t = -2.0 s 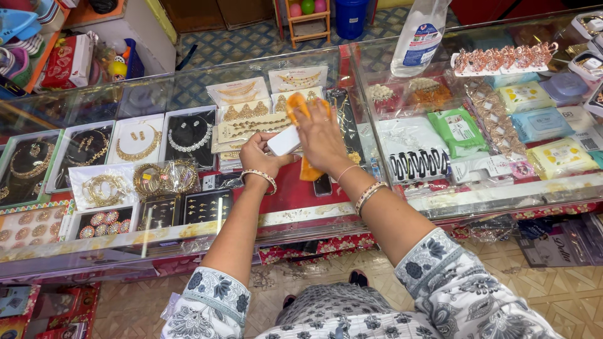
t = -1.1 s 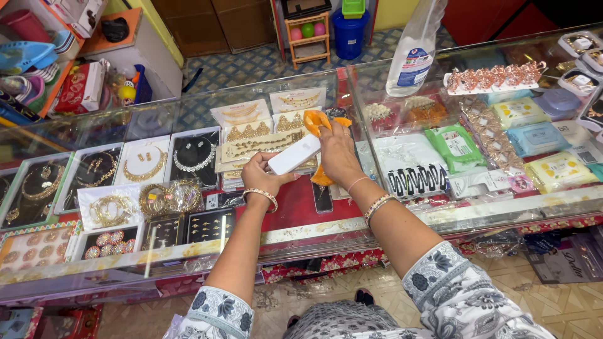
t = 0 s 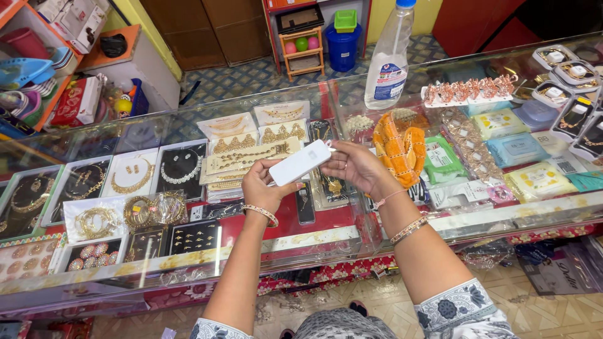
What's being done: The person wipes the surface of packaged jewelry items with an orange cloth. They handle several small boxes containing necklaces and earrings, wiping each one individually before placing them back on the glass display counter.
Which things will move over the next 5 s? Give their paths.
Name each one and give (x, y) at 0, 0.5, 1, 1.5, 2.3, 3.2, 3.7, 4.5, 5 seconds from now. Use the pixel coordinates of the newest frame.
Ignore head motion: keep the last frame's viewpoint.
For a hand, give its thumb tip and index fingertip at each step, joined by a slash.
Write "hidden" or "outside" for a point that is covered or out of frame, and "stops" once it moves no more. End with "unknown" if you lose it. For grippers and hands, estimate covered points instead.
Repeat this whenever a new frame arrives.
slim white-backed necklace box: (300, 163) (304, 163) (307, 162) (305, 160) (252, 198) (181, 266) (193, 284) (197, 309) (238, 253)
left hand: (300, 184)/(281, 165) (305, 184)/(286, 164) (312, 182)/(291, 164) (308, 180)/(289, 168) (238, 212)/(253, 207) (207, 271)/(199, 255) (195, 286)/(197, 271) (193, 307)/(201, 302) (244, 258)/(234, 245)
right hand: (335, 141)/(324, 145) (332, 146)/(326, 149) (330, 145)/(326, 143) (337, 135)/(318, 128) (283, 174)/(267, 169) (174, 290)/(166, 262) (182, 281)/(182, 264) (195, 309)/(191, 283) (245, 251)/(248, 239)

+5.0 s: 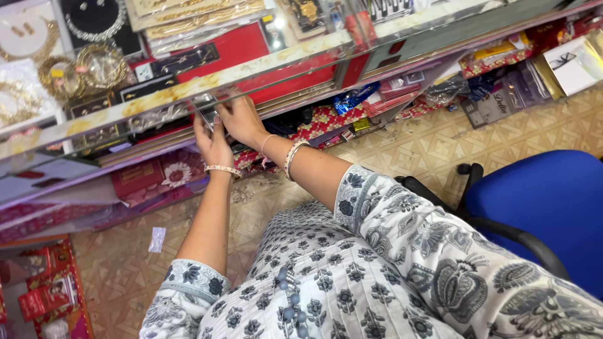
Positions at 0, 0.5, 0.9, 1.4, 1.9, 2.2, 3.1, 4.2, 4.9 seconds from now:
slim white-backed necklace box: (209, 113) (236, 54) (249, 28) (261, 16) (260, 39) (265, 38) (265, 30) (270, 38) (270, 38)
left hand: (217, 120)/(201, 109) (236, 73)/(222, 59) (243, 52)/(235, 35) (255, 46)/(247, 31) (251, 56)/(242, 47) (258, 57)/(250, 48) (267, 51)/(252, 31) (250, 81)/(247, 78) (236, 115)/(247, 111)
right hand: (218, 105)/(218, 93) (240, 71)/(244, 42) (255, 60)/(251, 27) (268, 48)/(269, 18) (283, 52)/(283, 27) (280, 62)/(285, 31) (273, 56)/(271, 35) (257, 99)/(249, 83) (244, 130)/(253, 127)

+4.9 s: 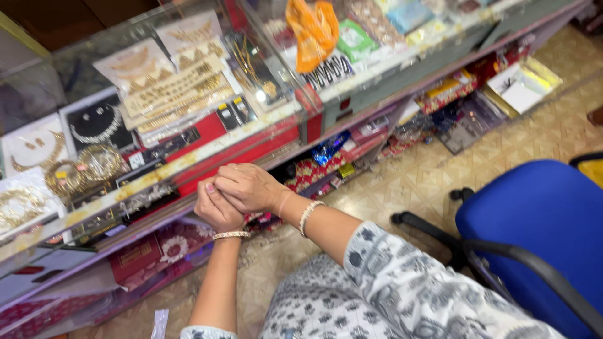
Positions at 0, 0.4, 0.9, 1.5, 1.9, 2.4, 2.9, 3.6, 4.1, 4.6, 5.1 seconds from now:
orange cloth: (312, 33) (312, 33) (312, 33) (312, 33) (312, 33) (312, 33) (312, 33) (312, 33) (276, 42) (204, 61) (226, 51)
slim white-backed necklace box: outside outside outside outside outside outside outside (276, 14) (230, 67) (224, 72) (218, 78)
left hand: (209, 181)/(220, 175) (243, 97)/(254, 92) (346, 7)/(347, 1) (385, 3)/outside outside outside outside (282, 29)/(263, 4) (235, 82)/(210, 71) (210, 85)/(178, 57) (228, 88)/(179, 57)
right hand: (218, 192)/(226, 188) (253, 104)/(254, 99) (355, 10)/(354, 1) outside outside outside outside (315, 35)/outside (293, 50)/(277, 21) (205, 83)/(193, 70) (224, 57)/(219, 34)

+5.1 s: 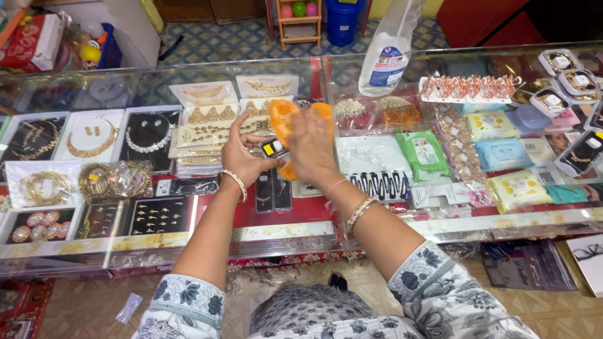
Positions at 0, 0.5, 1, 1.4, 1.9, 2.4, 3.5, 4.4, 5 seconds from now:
orange cloth: (294, 127) (289, 122) (282, 128) (297, 121) (298, 119) (294, 124) (302, 137) (281, 116) (290, 119)
slim white-backed necklace box: (275, 148) (274, 143) (270, 148) (281, 143) (277, 137) (273, 143) (284, 140) (272, 119) (269, 120)
left hand: (280, 163)/(247, 117) (280, 159)/(243, 111) (277, 157)/(245, 116) (281, 163)/(268, 133) (275, 149)/(257, 118) (278, 155)/(269, 142) (282, 153)/(277, 139) (282, 121)/(278, 116) (281, 130)/(265, 110)
right hand: (289, 135)/(294, 110) (289, 131)/(290, 115) (278, 142)/(281, 121) (300, 125)/(303, 113) (299, 125)/(302, 110) (288, 127)/(288, 111) (311, 123)/(311, 112) (283, 104)/(287, 93) (300, 97)/(301, 93)

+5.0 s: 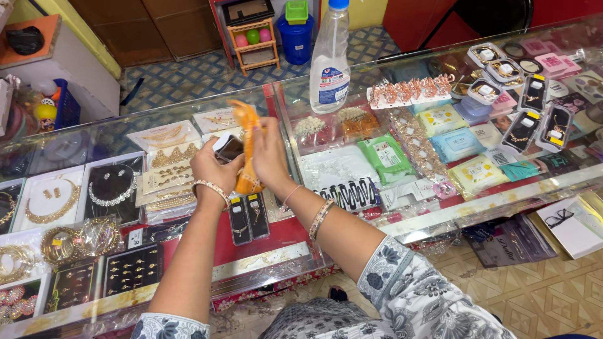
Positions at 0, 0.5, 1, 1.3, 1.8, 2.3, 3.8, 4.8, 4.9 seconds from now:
orange cloth: (249, 146) (241, 163) (249, 161) (252, 164) (289, 148) (249, 155) (260, 176) (229, 175) (241, 146)
slim white-backed necklace box: (229, 150) (218, 159) (226, 162) (225, 158) (252, 165) (229, 176) (236, 166) (259, 153) (237, 166)
left hand: (243, 158)/(224, 141) (236, 165)/(220, 159) (239, 168)/(225, 167) (231, 163)/(221, 162) (254, 187)/(247, 159) (248, 185)/(212, 150) (250, 180)/(215, 152) (243, 178)/(211, 155) (248, 180)/(212, 154)
right hand: (254, 124)/(255, 120) (243, 142)/(241, 134) (255, 137)/(255, 127) (255, 145)/(255, 133) (292, 133)/(299, 111) (245, 182)/(228, 158) (254, 169)/(261, 150) (239, 178)/(218, 166) (255, 155)/(237, 131)

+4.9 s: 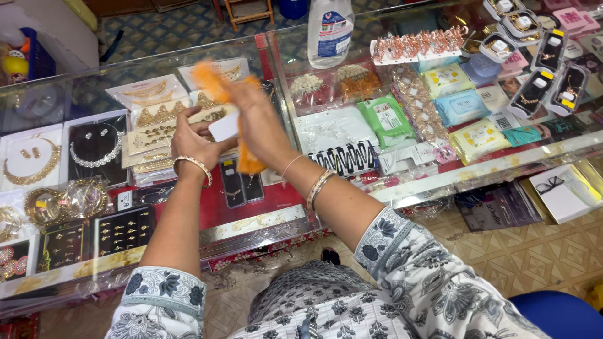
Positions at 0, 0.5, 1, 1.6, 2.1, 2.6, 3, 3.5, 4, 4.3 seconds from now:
orange cloth: (231, 104) (234, 121) (249, 104) (252, 113) (239, 124) (243, 112) (235, 118) (244, 113) (243, 134) (338, 102)
slim white-backed necklace box: (228, 127) (250, 113) (220, 129) (220, 130) hidden hidden hidden (231, 132) (254, 119) (239, 114)
left hand: (239, 142)/(200, 114) (226, 133)/(194, 112) (231, 142)/(196, 107) (231, 141)/(188, 101) (237, 143)/(182, 100) (224, 143)/(184, 100) (236, 145)/(181, 100) (242, 147)/(183, 104) (235, 145)/(185, 103) (240, 133)/(211, 108)
right hand: (247, 114)/(227, 87) (227, 143)/(207, 113) (222, 141)/(221, 109) (225, 129)/(222, 107) (239, 149)/(218, 132) (220, 139)/(213, 112) (239, 150)/(216, 131) (261, 135)/(244, 113) (253, 149)/(230, 140) (336, 97)/(328, 94)

